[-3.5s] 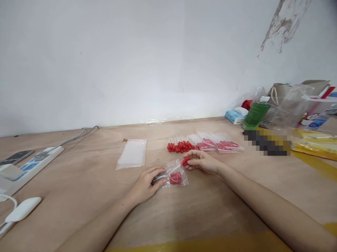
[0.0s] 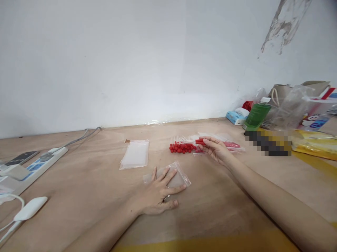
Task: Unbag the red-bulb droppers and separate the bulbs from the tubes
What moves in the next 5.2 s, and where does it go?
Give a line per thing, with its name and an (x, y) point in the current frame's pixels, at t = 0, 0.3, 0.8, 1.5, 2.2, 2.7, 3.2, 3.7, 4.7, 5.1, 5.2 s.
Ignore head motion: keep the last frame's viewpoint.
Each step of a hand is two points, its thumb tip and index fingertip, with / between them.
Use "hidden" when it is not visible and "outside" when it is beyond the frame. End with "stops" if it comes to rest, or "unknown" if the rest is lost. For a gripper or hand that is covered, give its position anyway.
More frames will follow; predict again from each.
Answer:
clear zip bag: (168, 179) (166, 182) (145, 169) (133, 154) stops
clear zip bag: (230, 143) (230, 143) (230, 143) (230, 143) (228, 144) (197, 177) (187, 173) (186, 176) (188, 182) (187, 183) (185, 178)
bunch of red-bulb droppers: (198, 141) (183, 136) (167, 145) (168, 148) stops
left hand: (177, 205)/(185, 186) (162, 171)/(165, 166) (141, 161)/(137, 165) (138, 159)/(139, 153) (142, 159)/(142, 154) (173, 175)/(176, 173) (177, 174)/(174, 170) (178, 181)/(174, 175) (178, 179)/(177, 178) (171, 173)/(171, 171) (166, 174)/(169, 174)
right hand: (203, 140)/(202, 138) (183, 138)/(181, 135) (164, 149)/(164, 148) (181, 145)/(182, 144) (210, 143)/(212, 143) (181, 166)/(185, 174) (180, 167)/(178, 168) (178, 174)/(168, 175) (178, 180)/(173, 182) (179, 177)/(174, 180) (179, 178)/(174, 176)

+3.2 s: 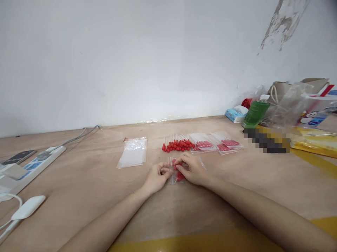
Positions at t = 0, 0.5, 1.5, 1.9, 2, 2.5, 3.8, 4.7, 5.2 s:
clear zip bag: (185, 171) (184, 174) (186, 180) (185, 180) (183, 176) (181, 174) (180, 171) stops
bunch of red-bulb droppers: hidden hidden hidden hidden hidden (174, 174) (159, 162) (158, 148) (161, 147)
bunch of red-bulb droppers: hidden hidden hidden hidden hidden (174, 178) (174, 170) stops
left hand: (176, 171)/(173, 168) (177, 178)/(173, 173) (177, 177)/(176, 176) (170, 171)/(169, 169) (165, 172)/(168, 172) (165, 171)/(170, 171) (159, 165)/(157, 160) (161, 153)/(159, 149) (164, 155)/(160, 148)
right hand: (179, 165)/(177, 166) (176, 172)/(166, 173) (177, 177)/(171, 179) (177, 175)/(173, 178) (177, 176)/(172, 174) (187, 178)/(188, 171) (187, 172)/(187, 168) stops

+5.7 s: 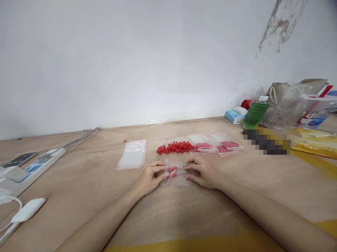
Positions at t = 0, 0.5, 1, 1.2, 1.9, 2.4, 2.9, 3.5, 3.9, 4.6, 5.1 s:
clear zip bag: (179, 174) (180, 175) (179, 176) (177, 176) (178, 176) (178, 175) (176, 184) (135, 154) (134, 154) (131, 156) (131, 156)
clear zip bag: (202, 143) (202, 143) (202, 143) (202, 143) (202, 143) (202, 143) (202, 143) (202, 143) (203, 143) (200, 165) (185, 175)
bunch of red-bulb droppers: (173, 172) (172, 174) (168, 173) (147, 162) (166, 145) (163, 148) (159, 150) stops
left hand: (167, 174)/(171, 170) (170, 179)/(168, 177) (166, 175)/(166, 175) (146, 163)/(147, 162) (164, 148)/(169, 146) (169, 150)/(168, 147) (167, 179)/(164, 165) (123, 158)/(123, 154) (132, 158)/(136, 151) (168, 168)/(168, 173) (180, 177)/(175, 171)
right hand: (188, 178)/(184, 170) (188, 178)/(184, 168) (188, 178)/(184, 169) (188, 178)/(184, 170) (188, 179)/(184, 171) (188, 178)/(183, 171) (188, 183)/(180, 170) (203, 153)/(201, 147) (210, 150)/(205, 146) (192, 171)/(184, 166) (183, 177)/(179, 173)

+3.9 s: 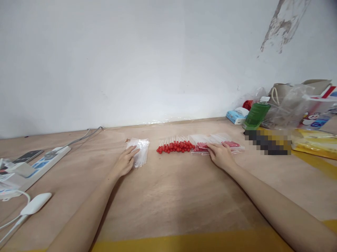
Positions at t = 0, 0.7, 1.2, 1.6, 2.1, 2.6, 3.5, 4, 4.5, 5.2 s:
clear zip bag: (204, 143) (201, 163) (186, 173) (185, 176) (181, 182) (181, 182) (178, 173) stops
bunch of red-bulb droppers: hidden hidden hidden hidden hidden hidden (171, 173) (173, 173) (168, 171) (161, 166)
left hand: (134, 157)/(138, 149) (169, 166)/(169, 171) (181, 175)/(176, 170) (176, 180)/(174, 173) (174, 183)/(172, 178) (171, 172)/(170, 174) (163, 172)/(165, 170) (170, 179)/(170, 174) (170, 177)/(172, 173) (162, 166)/(163, 162)
right hand: (210, 149)/(206, 146) (193, 169)/(185, 165) (184, 175)/(180, 171) (179, 167)/(170, 169) (170, 178)/(168, 178) (171, 171)/(169, 172) (187, 178)/(188, 170) (187, 172)/(189, 168) (189, 174)/(190, 167) (190, 173)/(189, 166)

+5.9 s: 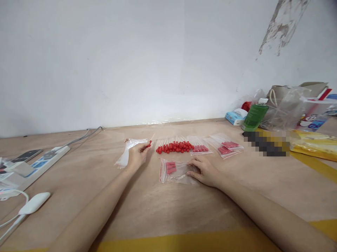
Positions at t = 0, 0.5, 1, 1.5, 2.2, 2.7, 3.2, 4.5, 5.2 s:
bunch of red-bulb droppers: (149, 143) (154, 150) (155, 150) (155, 150) (155, 150) (155, 150) hidden hidden hidden
bunch of red-bulb droppers: (172, 169) (172, 169) (172, 169) (172, 171) (167, 172) (141, 156) (160, 148) stops
left hand: (151, 147)/(150, 143) (159, 156)/(156, 149) (169, 172)/(168, 170) (170, 175)/(169, 170) (168, 178)/(169, 168) (140, 157)/(140, 155) (160, 146)/(164, 145) (165, 167)/(165, 165) (168, 169)/(165, 170)

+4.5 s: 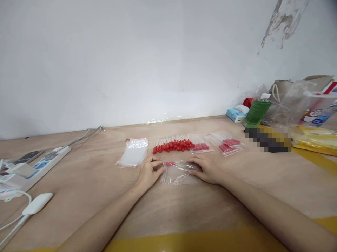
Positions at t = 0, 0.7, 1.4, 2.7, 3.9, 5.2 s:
clear zip bag: (179, 173) (179, 173) (179, 168) (178, 169) (126, 160) (124, 161)
clear zip bag: (201, 143) (201, 143) (201, 143) (201, 143) (200, 144) (184, 170)
single red-bulb dropper: (171, 164) (172, 167) (144, 143) (154, 149) stops
left hand: (165, 167)/(166, 164) (169, 168)/(166, 169) (145, 146)/(140, 149) (166, 172)/(168, 166) (145, 156)/(142, 149) (175, 172)/(168, 161)
right hand: (191, 173)/(186, 163) (191, 170)/(184, 166) (193, 169)/(187, 163) (190, 178)/(183, 166) (207, 148)/(203, 147) (181, 178)/(175, 175)

